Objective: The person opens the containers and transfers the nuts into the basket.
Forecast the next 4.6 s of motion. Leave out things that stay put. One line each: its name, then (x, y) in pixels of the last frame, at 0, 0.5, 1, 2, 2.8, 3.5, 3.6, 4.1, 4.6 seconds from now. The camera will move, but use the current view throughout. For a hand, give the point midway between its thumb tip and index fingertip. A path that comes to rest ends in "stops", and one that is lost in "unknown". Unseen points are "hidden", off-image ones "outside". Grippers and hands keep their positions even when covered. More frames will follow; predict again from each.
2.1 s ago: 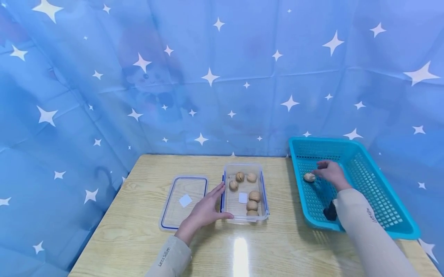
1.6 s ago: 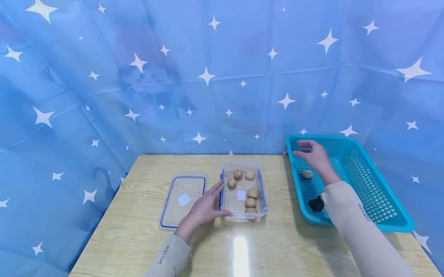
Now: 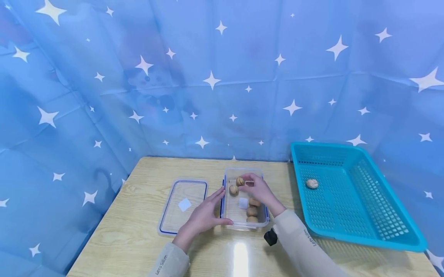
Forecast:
light brown walnut: (234, 190) (233, 190) (230, 194) (231, 198) (231, 189) (251, 168) (256, 165) (283, 158) (306, 155)
right hand: (246, 181) (239, 187) (238, 192) (235, 198) (237, 189) (255, 168) (260, 165) (286, 156) (310, 153)

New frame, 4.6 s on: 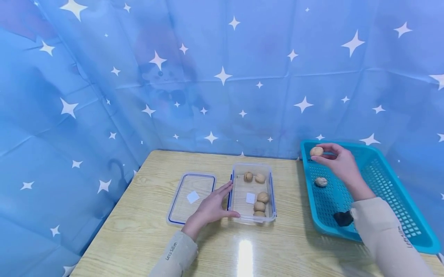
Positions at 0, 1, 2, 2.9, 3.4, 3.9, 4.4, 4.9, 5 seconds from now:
light brown walnut: (316, 152) (334, 170) (330, 182) (329, 185) (333, 186) stops
right hand: (320, 150) (339, 168) (337, 181) (337, 181) (343, 172) (338, 161) (323, 153) (301, 152) (296, 153)

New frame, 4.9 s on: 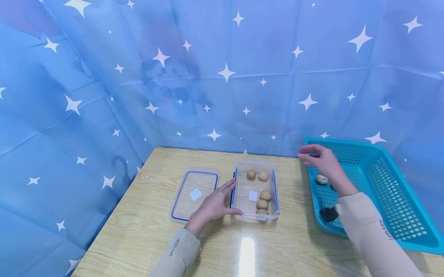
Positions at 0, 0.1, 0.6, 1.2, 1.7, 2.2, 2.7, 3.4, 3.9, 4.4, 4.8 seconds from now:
brown walnut with dark seam: (251, 175) (251, 175) (251, 175) (251, 175) (251, 173) (243, 177) (242, 180) (242, 184) (241, 187) (242, 185) (252, 172)
right hand: (305, 151) (299, 151) (275, 160) (262, 170) (256, 173) (250, 178) (249, 179) (247, 185) (246, 188) (247, 184) (258, 171)

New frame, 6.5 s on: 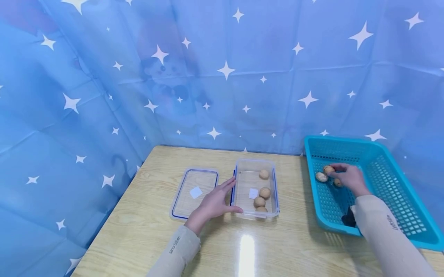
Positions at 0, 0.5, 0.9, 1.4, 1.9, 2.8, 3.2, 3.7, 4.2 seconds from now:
pale tan walnut: (264, 174) (264, 174) (264, 174) (264, 174) (264, 174) (257, 173) (253, 173) (242, 179) (240, 184)
right hand: (336, 168) (339, 176) (343, 170) (330, 151) (304, 146) (261, 167) (253, 172) (248, 179) (246, 185)

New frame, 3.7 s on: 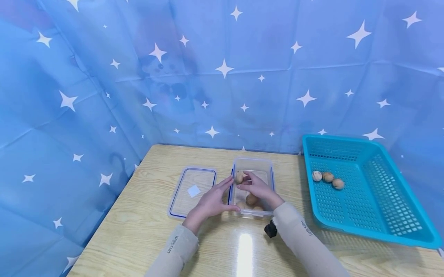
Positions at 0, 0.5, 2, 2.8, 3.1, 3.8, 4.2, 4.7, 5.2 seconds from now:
pale tan walnut: (240, 178) (238, 183) (253, 158) (313, 142) (327, 145) (340, 168) (338, 174) stops
right hand: (246, 178) (244, 184) (260, 157) (319, 141) (333, 143) (348, 167) (346, 173) stops

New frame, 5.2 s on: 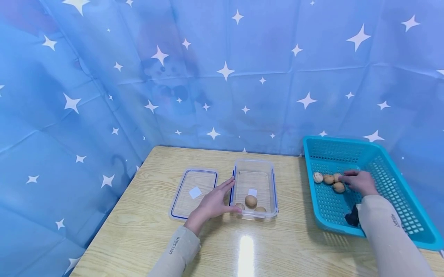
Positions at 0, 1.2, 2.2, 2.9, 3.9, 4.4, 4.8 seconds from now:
round brown walnut: (251, 202) (251, 202) (251, 202) (251, 202) (242, 198) stops
right hand: (349, 175) (327, 150) (290, 157) (263, 179) (248, 199) (245, 197) (244, 197)

